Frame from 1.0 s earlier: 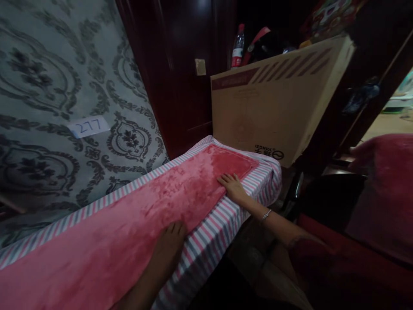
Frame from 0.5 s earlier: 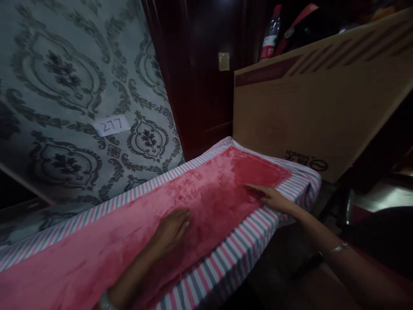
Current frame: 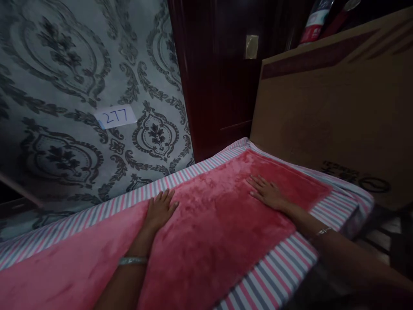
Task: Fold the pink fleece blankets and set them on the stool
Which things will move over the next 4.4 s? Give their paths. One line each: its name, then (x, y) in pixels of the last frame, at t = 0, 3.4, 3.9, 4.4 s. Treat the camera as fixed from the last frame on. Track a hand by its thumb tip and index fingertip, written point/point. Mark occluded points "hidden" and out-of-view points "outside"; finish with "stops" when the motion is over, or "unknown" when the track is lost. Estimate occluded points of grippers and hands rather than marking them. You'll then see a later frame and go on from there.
pink fleece blanket: (158, 245) (158, 245) (165, 223) (166, 226)
left hand: (175, 202)/(173, 191) (171, 198)/(167, 190) (155, 192)/(153, 198) (156, 192)/(155, 197)
right hand: (249, 192)/(245, 181) (263, 158)/(262, 153) (243, 155)/(241, 157) (237, 157)/(235, 152)

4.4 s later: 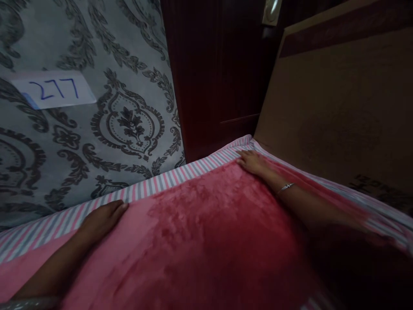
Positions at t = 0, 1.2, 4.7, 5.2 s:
pink fleece blanket: (136, 254) (136, 254) hidden outside
left hand: (125, 206)/(126, 210) (79, 243)/(83, 224) unknown
right hand: (238, 160)/(236, 154) (252, 193)/(249, 178) unknown

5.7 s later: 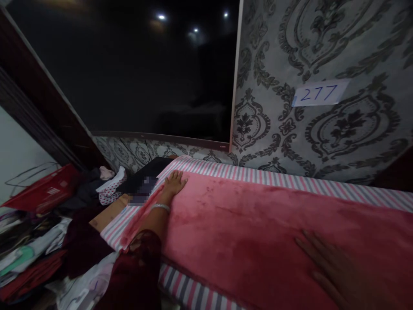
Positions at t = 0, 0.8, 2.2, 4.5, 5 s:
pink fleece blanket: (342, 254) (342, 254) (342, 254) (370, 286) (384, 291)
left hand: (185, 179)/(181, 172) (222, 185)/(221, 175) (287, 214)/(282, 196) (136, 227)/(132, 231) (135, 222)/(132, 221)
right hand: (311, 268)/(296, 237) (351, 224)/(346, 207) (327, 227)/(316, 206) outside/(291, 279) outside/(288, 275)

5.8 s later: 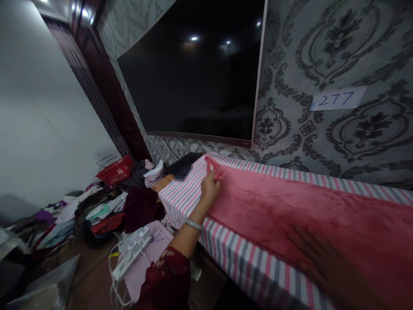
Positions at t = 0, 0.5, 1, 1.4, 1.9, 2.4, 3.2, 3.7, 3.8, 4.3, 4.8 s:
pink fleece blanket: (355, 237) (357, 241) (362, 241) (352, 232) (360, 238) (370, 242) (355, 228) stops
left hand: (217, 182)/(219, 179) (233, 211)/(240, 201) (233, 217)/(242, 209) (232, 217)/(243, 208) (243, 225)/(256, 216) (243, 208)/(247, 195) (240, 211)/(235, 192) (245, 218)/(238, 194) (245, 217)/(238, 194) (259, 233)/(268, 213) (259, 232)/(267, 214)
right hand: (298, 264)/(288, 236) (295, 261)/(286, 235) (264, 188)/(267, 180) (246, 175)/(246, 167) (262, 181)/(262, 173) (252, 177)/(258, 167) (233, 173)/(233, 166) (232, 175)/(232, 168) (233, 174)/(233, 168) (249, 177)/(249, 169) (249, 176)/(249, 168)

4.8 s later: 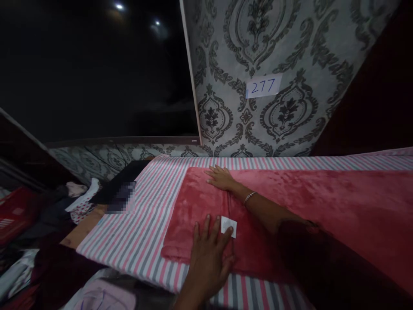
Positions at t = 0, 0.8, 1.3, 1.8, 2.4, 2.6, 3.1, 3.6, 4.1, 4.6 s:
pink fleece blanket: (313, 215) (318, 224) (326, 230) (326, 228) (321, 222) stops
left hand: (228, 255)/(232, 229) (223, 252)/(229, 231) (242, 242)/(248, 230) (272, 249)/(275, 242) (264, 248)/(254, 217) (267, 256)/(256, 219) (224, 230)/(217, 206) (225, 241)/(217, 213) (225, 234)/(217, 210) (251, 211)/(250, 196)
right hand: (206, 181)/(204, 171) (224, 183)/(221, 171) (235, 173)/(228, 162) (249, 178)/(243, 169) (233, 183)/(233, 172) (232, 187)/(233, 176) (206, 181)/(203, 173) (201, 186)/(199, 176) (242, 183)/(239, 173) outside

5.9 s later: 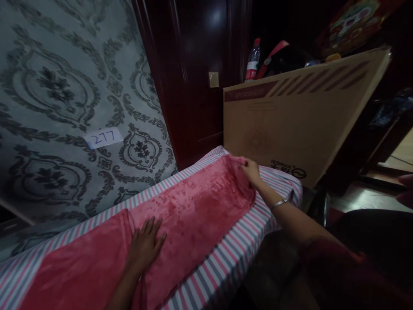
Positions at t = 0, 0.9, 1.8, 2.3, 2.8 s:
pink fleece blanket: (165, 228) (152, 244) (158, 250) (154, 252) (151, 246)
left hand: (161, 235)/(160, 220) (184, 181)/(186, 184) (165, 183)/(165, 185) (179, 188)/(172, 180) unknown
right hand: (240, 167)/(239, 166) (230, 226)/(222, 221) (209, 250)/(195, 244) (206, 239)/(198, 224) (211, 223)/(207, 207)

